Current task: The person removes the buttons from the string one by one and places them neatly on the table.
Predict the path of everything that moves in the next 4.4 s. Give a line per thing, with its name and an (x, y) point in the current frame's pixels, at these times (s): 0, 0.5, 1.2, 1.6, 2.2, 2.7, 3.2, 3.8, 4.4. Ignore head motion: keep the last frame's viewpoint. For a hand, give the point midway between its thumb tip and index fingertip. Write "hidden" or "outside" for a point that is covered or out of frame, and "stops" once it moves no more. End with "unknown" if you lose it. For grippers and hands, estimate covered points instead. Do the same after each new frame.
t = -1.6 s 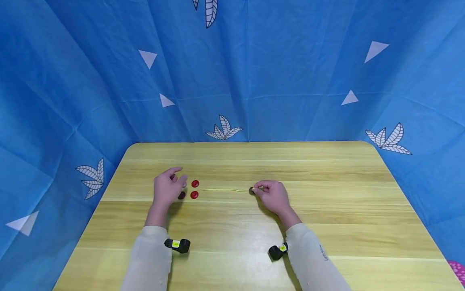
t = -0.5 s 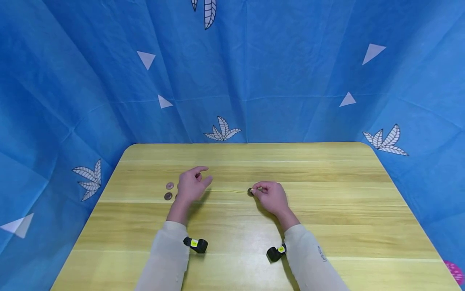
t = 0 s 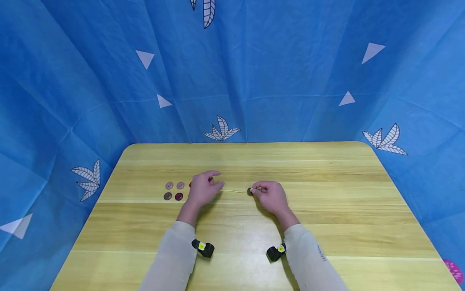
thin yellow string: (228, 192) (236, 193) (242, 193) (242, 193) (242, 192) (240, 189) stops
left hand: (224, 177) (235, 182) (241, 188) (242, 191) (241, 192) (238, 187) (240, 187) (250, 188) (249, 191)

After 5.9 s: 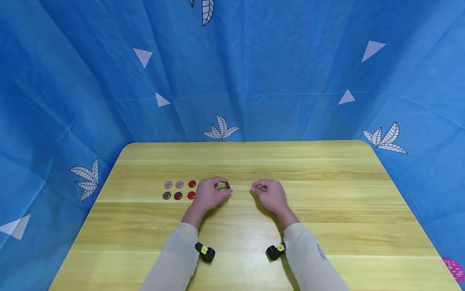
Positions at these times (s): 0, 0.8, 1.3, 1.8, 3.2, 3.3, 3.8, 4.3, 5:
dark brown button: (227, 185) (219, 185) (214, 185) (209, 185) (195, 184) (194, 184) (189, 184) (186, 186) (183, 194)
thin yellow string: (236, 186) (232, 185) (230, 185) (228, 185) (226, 186) (225, 186) (225, 186) (227, 191) (227, 191)
left hand: (232, 186) (224, 186) (219, 185) (214, 185) (200, 185) (199, 185) (194, 185) (192, 186) (187, 194)

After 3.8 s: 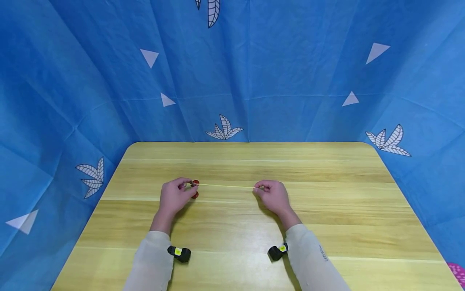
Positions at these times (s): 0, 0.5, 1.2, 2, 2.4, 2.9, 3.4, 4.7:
dark brown button: (192, 184) (189, 185) (186, 193) (189, 202) (191, 204) stops
thin yellow string: (228, 186) (229, 190) (229, 190) (229, 191) (230, 190) (230, 190) (230, 190) (242, 191)
left hand: (198, 184) (195, 185) (191, 193) (193, 203) stops
right hand: (255, 189) (255, 188) (255, 188) (255, 189) (255, 188) (256, 188) (256, 188) (268, 191)

